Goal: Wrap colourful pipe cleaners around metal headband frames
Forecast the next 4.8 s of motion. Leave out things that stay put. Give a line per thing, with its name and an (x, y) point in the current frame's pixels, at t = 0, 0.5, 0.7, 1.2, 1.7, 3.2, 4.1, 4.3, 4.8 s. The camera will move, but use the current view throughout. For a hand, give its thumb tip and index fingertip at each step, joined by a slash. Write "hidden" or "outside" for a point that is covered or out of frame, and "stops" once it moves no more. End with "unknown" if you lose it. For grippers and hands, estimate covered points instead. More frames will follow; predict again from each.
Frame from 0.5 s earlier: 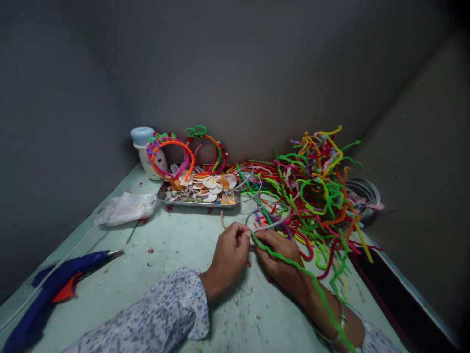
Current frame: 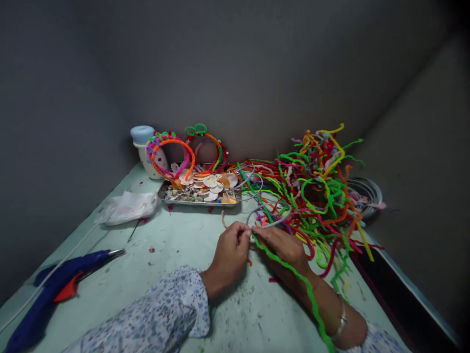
grey metal headband frame: (283, 219) (284, 219) (284, 218) (277, 217) (275, 216) (273, 214) (283, 220) stops
green pipe cleaner: (303, 278) (308, 271) (317, 257) (301, 281) (311, 238) (254, 196) (267, 198) stops
right hand: (261, 243)/(250, 232) (261, 239)/(250, 232) (263, 241)/(252, 235) (258, 236)/(253, 233) (259, 239)/(253, 236) (262, 229)/(263, 230) (259, 232)/(255, 233) (259, 232)/(256, 234) (260, 228)/(258, 230)

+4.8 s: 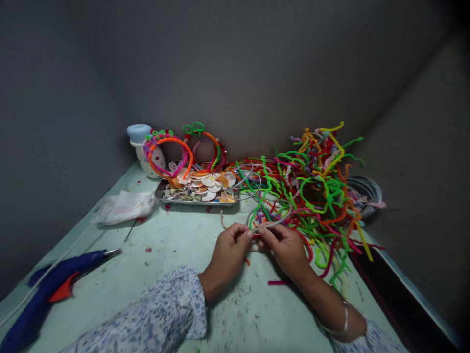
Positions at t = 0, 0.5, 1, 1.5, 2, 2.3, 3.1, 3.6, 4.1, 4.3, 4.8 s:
grey metal headband frame: (283, 218) (285, 217) (291, 223) stops
green pipe cleaner: (264, 194) (259, 199) (266, 208) (270, 207) (267, 212) (267, 213) (269, 216) stops
right hand: (258, 228)/(256, 230) (257, 235)/(254, 226) (255, 237)/(248, 228) (255, 236)/(251, 232) (254, 236)/(248, 235) (254, 236)/(250, 238) (253, 238)/(252, 249) (262, 230)/(263, 254) stops

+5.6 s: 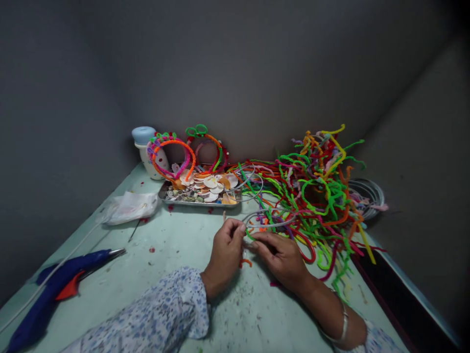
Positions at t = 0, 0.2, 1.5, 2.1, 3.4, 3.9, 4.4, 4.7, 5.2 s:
green pipe cleaner: (253, 236) (253, 239) (256, 239) (261, 244) (263, 242) (265, 239) (267, 237) (267, 236) (265, 230)
left hand: (245, 225)/(245, 233) (244, 223)/(245, 230) (242, 216)/(242, 221) (251, 223)/(247, 232) (249, 227)/(245, 234) (248, 232)/(250, 229) (250, 232)/(251, 231) stops
right hand: (255, 244)/(249, 238) (262, 239)/(254, 232) (267, 237)/(260, 230) (276, 227)/(269, 226) stops

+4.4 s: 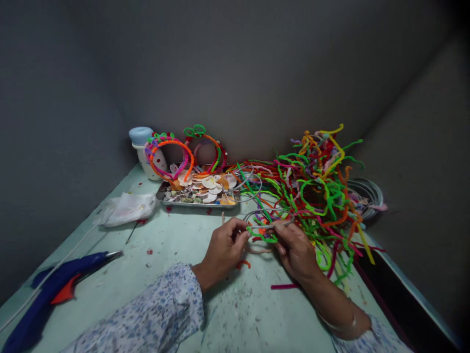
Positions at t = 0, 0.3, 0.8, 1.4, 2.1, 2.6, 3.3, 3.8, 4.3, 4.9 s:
grey metal headband frame: (279, 218) (279, 218) (278, 217) (277, 216) (272, 209) (267, 220) (288, 228) stops
green pipe cleaner: (266, 238) (265, 237) (263, 231) (261, 229) (255, 220) (266, 219) (291, 244) (291, 246) stops
left hand: (249, 233)/(249, 231) (248, 232)/(249, 233) (249, 231)/(247, 234) (251, 231)/(245, 234) (238, 220)/(237, 225) (245, 226)/(243, 233) (254, 229)/(248, 235) (254, 228)/(250, 237) (251, 230)/(247, 239) (250, 225)/(250, 237)
right hand: (277, 224)/(273, 226) (277, 226)/(272, 226) (276, 226)/(270, 227) (274, 228)/(268, 228) (264, 233)/(260, 227) (277, 232)/(276, 219) (263, 234)/(258, 230) (260, 231)/(257, 237) (260, 233)/(257, 242) (261, 229)/(260, 243)

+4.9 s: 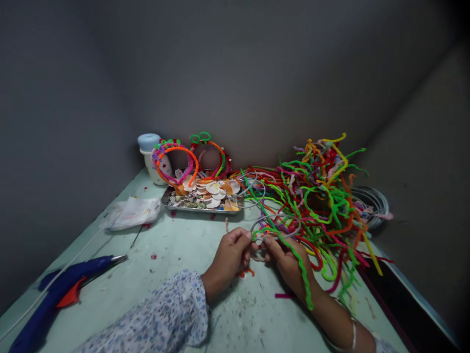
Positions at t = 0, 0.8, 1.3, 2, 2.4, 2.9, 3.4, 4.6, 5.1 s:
green pipe cleaner: (297, 257) (298, 256) (300, 256) (305, 245) (302, 240) (293, 230) (285, 224) (281, 216) (282, 215)
left hand: (254, 232)/(254, 244) (256, 238)/(252, 238) (255, 241)/(255, 241) (254, 242)/(257, 239) (254, 242)/(257, 240) (253, 242)/(258, 241) (252, 242)/(256, 243) (253, 243)/(255, 249) (254, 239)/(255, 248)

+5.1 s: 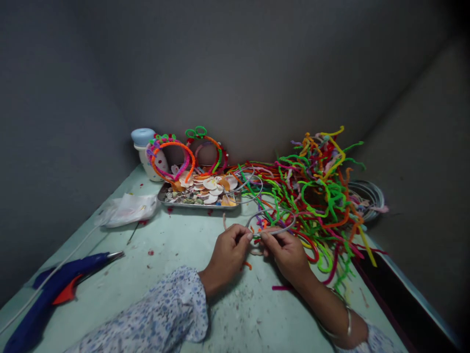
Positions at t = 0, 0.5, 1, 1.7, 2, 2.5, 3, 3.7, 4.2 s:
grey metal headband frame: (288, 226) (285, 223) (281, 217) (280, 215) (278, 215) (263, 210) (263, 216) (275, 224) (280, 225)
green pipe cleaner: (279, 210) (279, 212) (277, 214) (269, 216) (268, 215) (277, 215) (281, 219) (282, 224) (288, 231)
left hand: (251, 234)/(252, 243) (248, 232)/(249, 239) (247, 228)/(247, 240) (250, 231)/(249, 242) (245, 225)/(244, 235) (240, 221)/(240, 232) (246, 225)/(246, 235) (253, 231)/(249, 243) (254, 230)/(250, 245)
right hand: (262, 233)/(259, 237) (268, 227)/(265, 236) (274, 225)/(273, 237) (273, 225)/(273, 237) (267, 226)/(267, 228) (264, 243)/(258, 246) (261, 239)/(258, 235) (265, 233)/(263, 231) (265, 231)/(262, 229)

